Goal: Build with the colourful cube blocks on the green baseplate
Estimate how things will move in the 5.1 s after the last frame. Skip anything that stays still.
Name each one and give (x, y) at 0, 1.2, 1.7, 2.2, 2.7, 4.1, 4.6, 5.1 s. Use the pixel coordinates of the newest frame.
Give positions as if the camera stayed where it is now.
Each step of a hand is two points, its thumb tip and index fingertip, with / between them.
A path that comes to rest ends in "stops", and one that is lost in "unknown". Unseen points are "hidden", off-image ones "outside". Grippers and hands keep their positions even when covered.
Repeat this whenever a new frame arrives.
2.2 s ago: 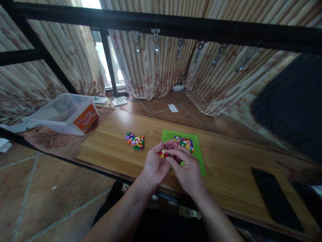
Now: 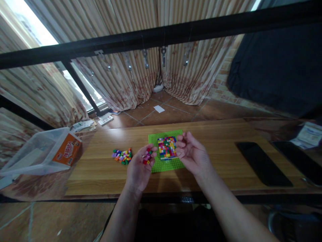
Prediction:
handful of colourful cube blocks: (147, 157) (149, 165) (149, 161) (149, 156) hidden hidden hidden hidden
left hand: (147, 149)/(152, 146) (155, 155)/(156, 153) (157, 154)/(157, 160) (151, 152)/(151, 158) (151, 153)/(151, 157) (157, 153)/(156, 159) (163, 154)/(162, 160) (154, 152)/(156, 153)
right hand: (185, 133)/(185, 136) (158, 155)/(156, 154) (159, 156)/(156, 154) (169, 148)/(166, 148) (169, 151)/(167, 152) (168, 150)/(165, 149) (164, 155)/(161, 155) (173, 149)/(172, 151)

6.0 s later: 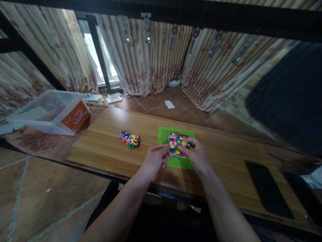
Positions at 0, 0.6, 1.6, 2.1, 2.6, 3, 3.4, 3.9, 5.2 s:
magenta cube block: hidden hidden hidden hidden hidden (173, 141) (174, 140) (175, 141) (183, 147)
left hand: (170, 149)/(172, 147) (163, 144)/(165, 142) (160, 142)/(164, 139) (158, 142)/(163, 137) (159, 144)/(160, 135) (175, 140)/(175, 143) (177, 139)/(172, 152) (177, 139)/(177, 155) (171, 143)/(169, 152)
right hand: (179, 146)/(182, 142) (198, 140)/(200, 136) (207, 138)/(210, 133) (217, 136)/(216, 134) (219, 133)/(218, 133) (189, 139)/(186, 137) (174, 149)/(173, 144) (179, 144)/(175, 146) (184, 145)/(182, 148)

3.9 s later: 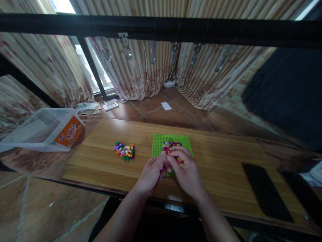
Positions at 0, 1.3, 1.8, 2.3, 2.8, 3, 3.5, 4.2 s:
magenta cube block: (167, 154) (177, 156) (176, 155) (175, 156) hidden hidden hidden hidden
pink cube block: hidden hidden hidden hidden (167, 163) (166, 160) (168, 163) (181, 155)
left hand: (167, 152)/(169, 168) (164, 154)/(162, 164) (164, 155)/(163, 164) (160, 152)/(165, 158) (166, 159)/(169, 156) (168, 159)/(172, 156) (171, 159)/(173, 156) (163, 153)/(165, 153)
right hand: (170, 157)/(167, 159) (178, 155)/(177, 158) (176, 155)/(178, 153) (175, 155)/(179, 153) (176, 155)/(173, 154) (170, 161)/(165, 158) (169, 165)/(167, 164) (182, 156)/(180, 155)

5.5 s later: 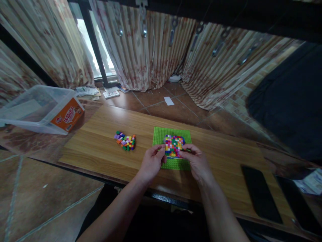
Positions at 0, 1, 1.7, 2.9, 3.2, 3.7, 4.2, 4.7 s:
yellow cube block: hidden hidden hidden (158, 145) (166, 146) (173, 152) (174, 151) (180, 149)
left hand: (166, 148)/(168, 150) (160, 142)/(159, 141) (163, 144)/(161, 141) (161, 146)/(161, 144) (169, 147)/(165, 150) (175, 149)/(168, 160) (174, 149)/(172, 160) (163, 144)/(162, 150)
right hand: (179, 151)/(183, 148) (195, 151)/(201, 144) (204, 145)/(206, 141) (218, 140)/(217, 145) (215, 140)/(211, 143) (171, 155)/(170, 152) (175, 153)/(174, 151) (181, 151)/(175, 149)

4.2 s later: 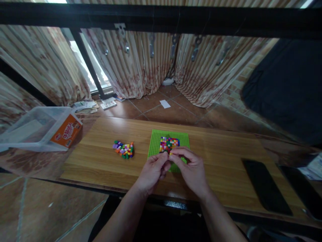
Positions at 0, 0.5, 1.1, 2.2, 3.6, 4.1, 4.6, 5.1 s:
yellow cube block: (171, 154) (177, 151) (175, 153) (175, 152) hidden hidden hidden hidden
left hand: (170, 153)/(170, 164) (159, 149)/(160, 154) (159, 148)/(159, 154) (155, 148)/(158, 150) (156, 150)/(158, 150) (159, 151)/(160, 150) stops
right hand: (171, 156)/(170, 154) (178, 153)/(173, 152) (176, 151)/(176, 149) (175, 150)/(178, 145) (183, 151)/(180, 150) (179, 152)/(177, 152) (179, 150)/(179, 151) (177, 150)/(180, 150)

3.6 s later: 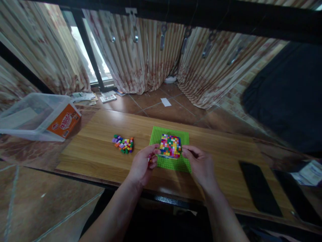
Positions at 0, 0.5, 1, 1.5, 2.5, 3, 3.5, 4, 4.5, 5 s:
handful of colourful cube blocks: hidden hidden hidden hidden (157, 158) (150, 158) (151, 160) (153, 161) (156, 161) (158, 162)
orange-yellow cube block: hidden hidden hidden hidden (162, 158) (184, 151) (180, 151) (181, 149) (180, 150) hidden
left hand: (157, 147)/(159, 147) (160, 148)/(161, 147) (160, 149)/(161, 148) (160, 149)/(160, 147) (149, 140)/(165, 141) (155, 146)/(156, 146) (157, 148)/(159, 146) (159, 149)/(161, 147) (158, 148)/(161, 147) (151, 141)/(167, 145)
right hand: (184, 150)/(181, 148) (179, 150)/(177, 151) (180, 148)/(179, 150) (178, 148)/(180, 149) (162, 159)/(158, 155) (184, 151)/(184, 149) (180, 151)/(178, 150) (181, 149)/(181, 146) (179, 148)/(180, 147) (168, 158)/(163, 155)

